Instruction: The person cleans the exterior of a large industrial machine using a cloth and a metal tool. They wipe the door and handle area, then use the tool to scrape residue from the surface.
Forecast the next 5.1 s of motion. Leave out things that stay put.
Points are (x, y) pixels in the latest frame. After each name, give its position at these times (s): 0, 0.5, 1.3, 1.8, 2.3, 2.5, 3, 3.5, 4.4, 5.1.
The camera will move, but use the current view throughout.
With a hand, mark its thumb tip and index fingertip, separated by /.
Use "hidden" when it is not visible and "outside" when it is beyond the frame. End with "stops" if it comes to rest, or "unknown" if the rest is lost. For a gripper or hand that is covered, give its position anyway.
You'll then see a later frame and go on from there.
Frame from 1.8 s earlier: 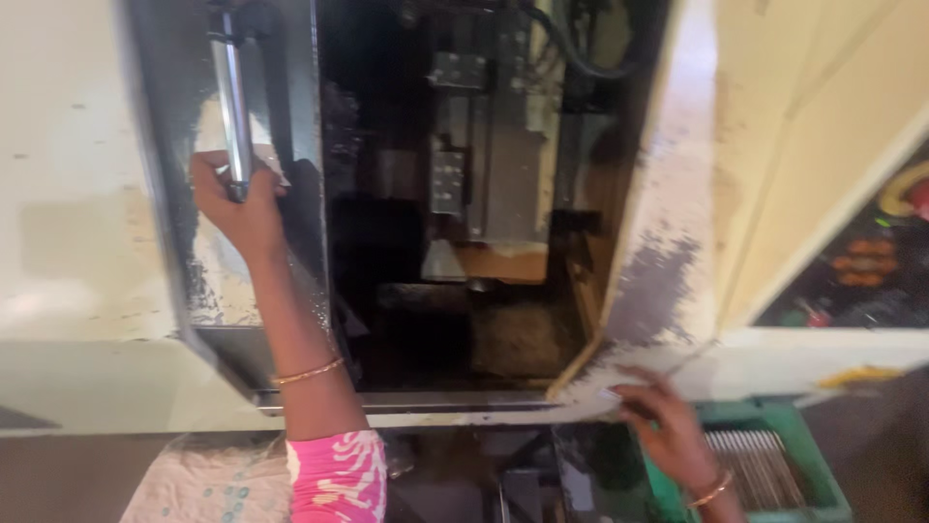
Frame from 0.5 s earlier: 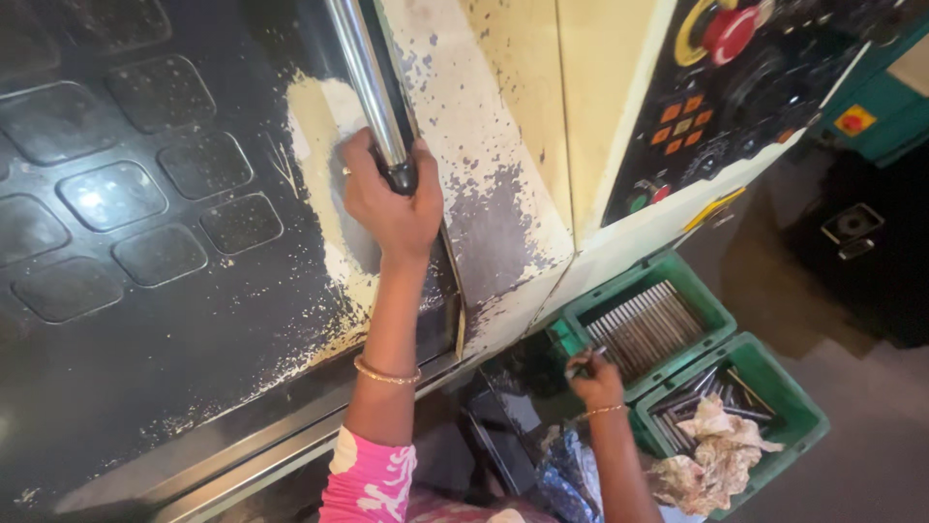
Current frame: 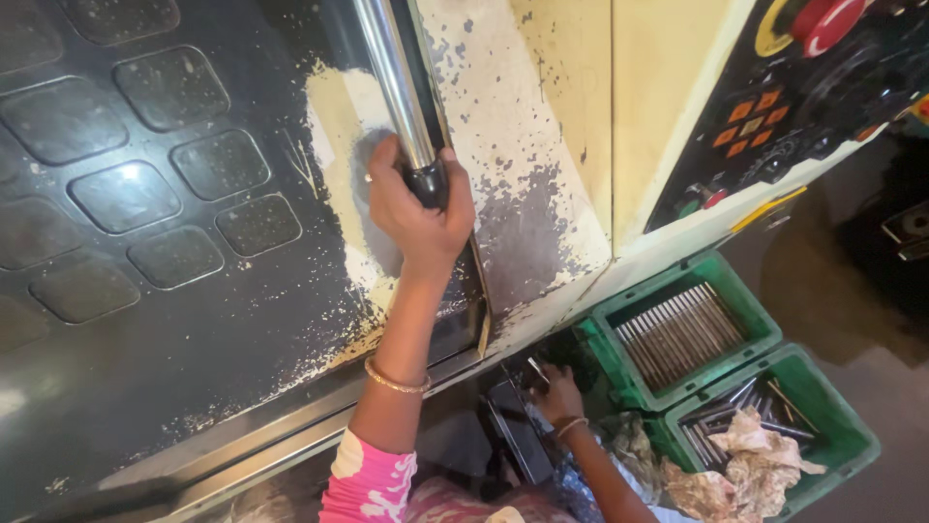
black sliding machine door with chrome handle: (152, 196) (129, 207) stops
machined steel rod: (540, 372) (540, 383) (517, 394) (499, 411) (495, 418) (487, 411) (498, 416) (641, 340) hidden hidden
small dark metal gauge: hidden hidden (491, 406) (478, 405) (474, 404) (471, 404) (473, 406) (423, 437) (491, 428) (546, 414)
left hand: (447, 151)/(401, 134) (450, 227)/(397, 197) (476, 380)/(493, 398) (468, 376)/(481, 388) (461, 372)/(476, 388) (460, 374)/(470, 394) (462, 380)/(473, 395) (421, 416)/(426, 429) (489, 402)/(492, 413) (569, 391)/(564, 388)
right hand: (525, 383)/(537, 351) (521, 402)/(541, 377) (516, 407)/(520, 388) (510, 414)/(505, 403) (506, 418)/(498, 412) (500, 411)/(494, 405) (510, 414)/(502, 412) (636, 343)/(640, 336) (646, 401)/(666, 393) (592, 484)/(583, 436)

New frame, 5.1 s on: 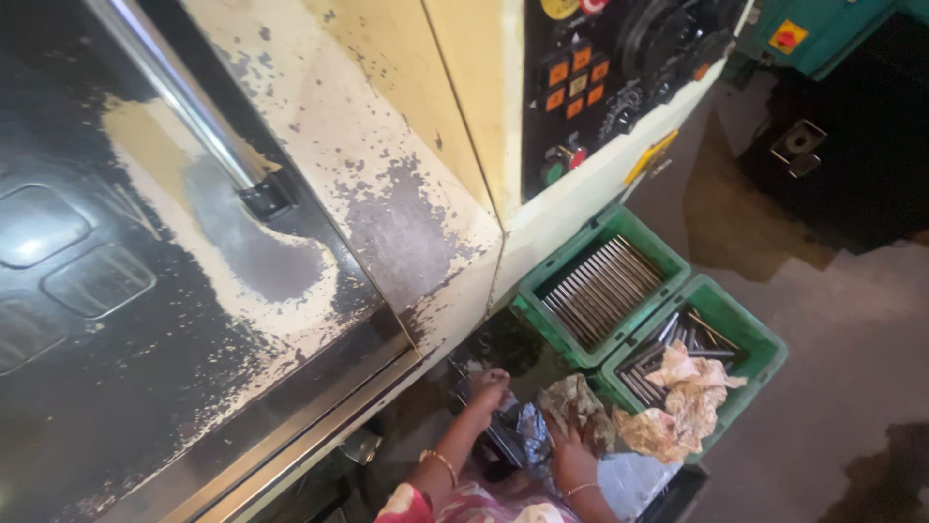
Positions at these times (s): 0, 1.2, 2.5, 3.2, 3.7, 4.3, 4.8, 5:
blue floral cloth: (540, 433) (367, 481) outside outside outside outside outside outside
left hand: (516, 363)/(512, 361) (416, 388)/(398, 373) (332, 454)/(345, 428) (363, 426)/(371, 401) (373, 421)/(355, 397) (373, 432)/(373, 421) (323, 404)/(318, 400) (324, 423)/(330, 419)
right hand: (557, 442)/(539, 400) (384, 438)/(380, 426) (367, 463)/(376, 464) (344, 411)/(328, 390) (397, 408)/(370, 406) (363, 457)/(360, 441) (373, 460)/(353, 398) (369, 476)/(351, 442)

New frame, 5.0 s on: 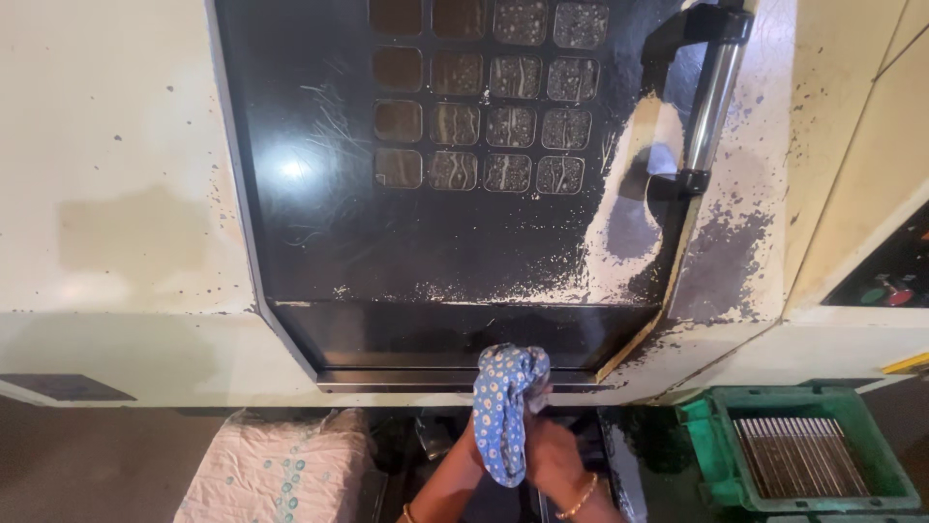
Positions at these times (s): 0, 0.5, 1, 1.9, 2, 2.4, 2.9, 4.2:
blue floral cloth: (507, 407) (487, 423) (465, 389) (462, 406) (462, 399) (465, 379) (485, 389) (493, 395)
left hand: (525, 370)/(528, 370) (507, 384)/(523, 375) (468, 351)/(500, 334) (478, 389)/(504, 364) (474, 381)/(504, 356) (465, 340)/(497, 331) (490, 355)/(510, 342) (516, 381)/(527, 360)
right hand: (507, 441)/(511, 405) (522, 459)/(498, 423) (553, 486)/(571, 373) (587, 450)/(542, 412) (587, 424)/(549, 388) (526, 466)/(518, 393) (547, 484)/(542, 461) (534, 498)/(535, 488)

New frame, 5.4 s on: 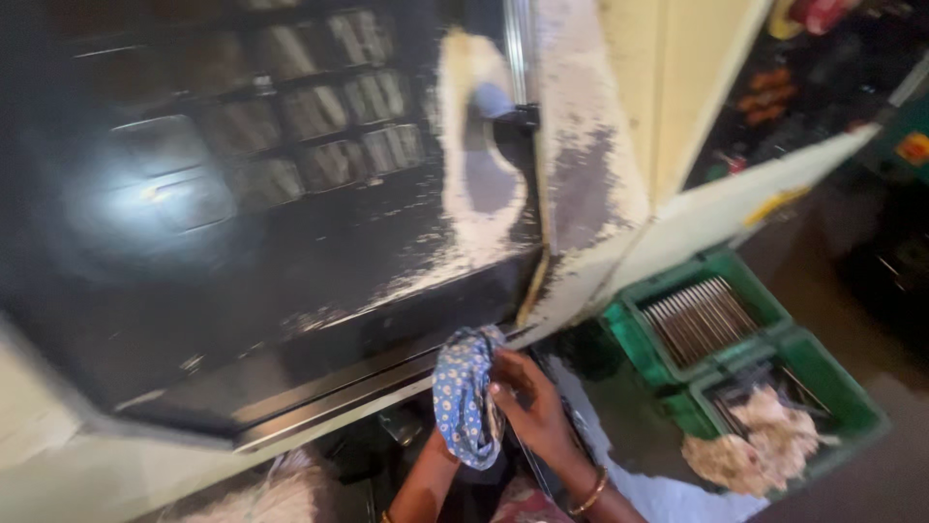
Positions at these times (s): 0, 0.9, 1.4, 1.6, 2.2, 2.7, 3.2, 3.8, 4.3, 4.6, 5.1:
blue floral cloth: (469, 395) (621, 428) (614, 420) (614, 420) (614, 420) (614, 420) (614, 420) hidden hidden hidden hidden
plain steel rod: hidden hidden hidden hidden (753, 383) (667, 289) (651, 289) (709, 219) outside outside outside
left hand: (476, 364)/(494, 346) (505, 232)/(497, 217) (505, 48)/(474, 13) (512, 22)/(505, 6) (502, 23)/(512, 43) (507, 23)/(514, 44) (506, 29)/(517, 50) (519, 27)/(517, 52) (528, 24)/(525, 62) stops
right hand: (497, 389)/(506, 355) (622, 427)/(629, 400) (701, 409)/(703, 405) (698, 409)/(691, 394) (758, 363)/(766, 349) (658, 284)/(665, 274) (632, 289)/(641, 275) (701, 224)/(696, 216) outside outside outside

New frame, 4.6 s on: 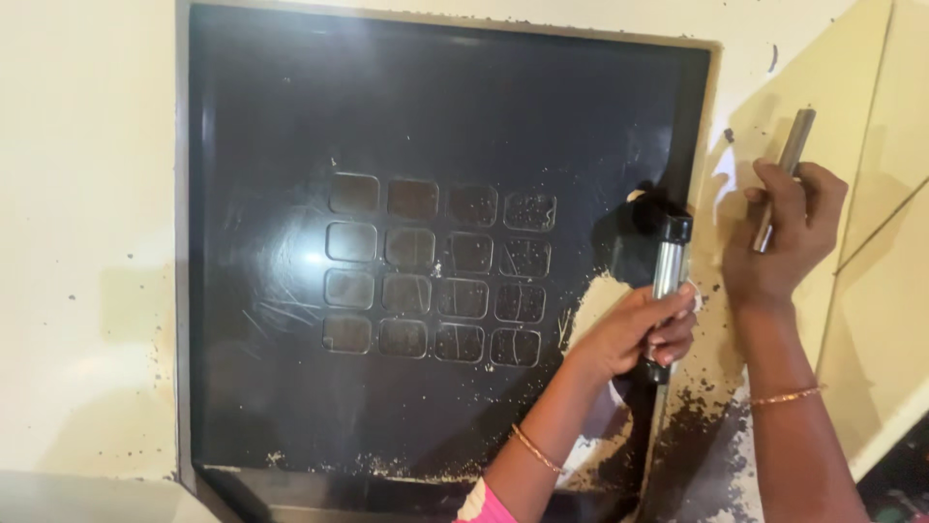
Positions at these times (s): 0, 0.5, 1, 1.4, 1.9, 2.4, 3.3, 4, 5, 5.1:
plain steel rod: (782, 180) (817, 187) (816, 186) (814, 184) (813, 185) (811, 183) (812, 183) (813, 182) (783, 185) (777, 184)
right hand: (764, 200)/(758, 175) (778, 206)/(761, 178) (777, 206)/(761, 174) (773, 208)/(760, 173) (772, 210)/(760, 174) (773, 209)/(759, 172) (772, 209)/(757, 173) (772, 209)/(759, 174) (737, 185)/(730, 179) (736, 189)/(725, 180)

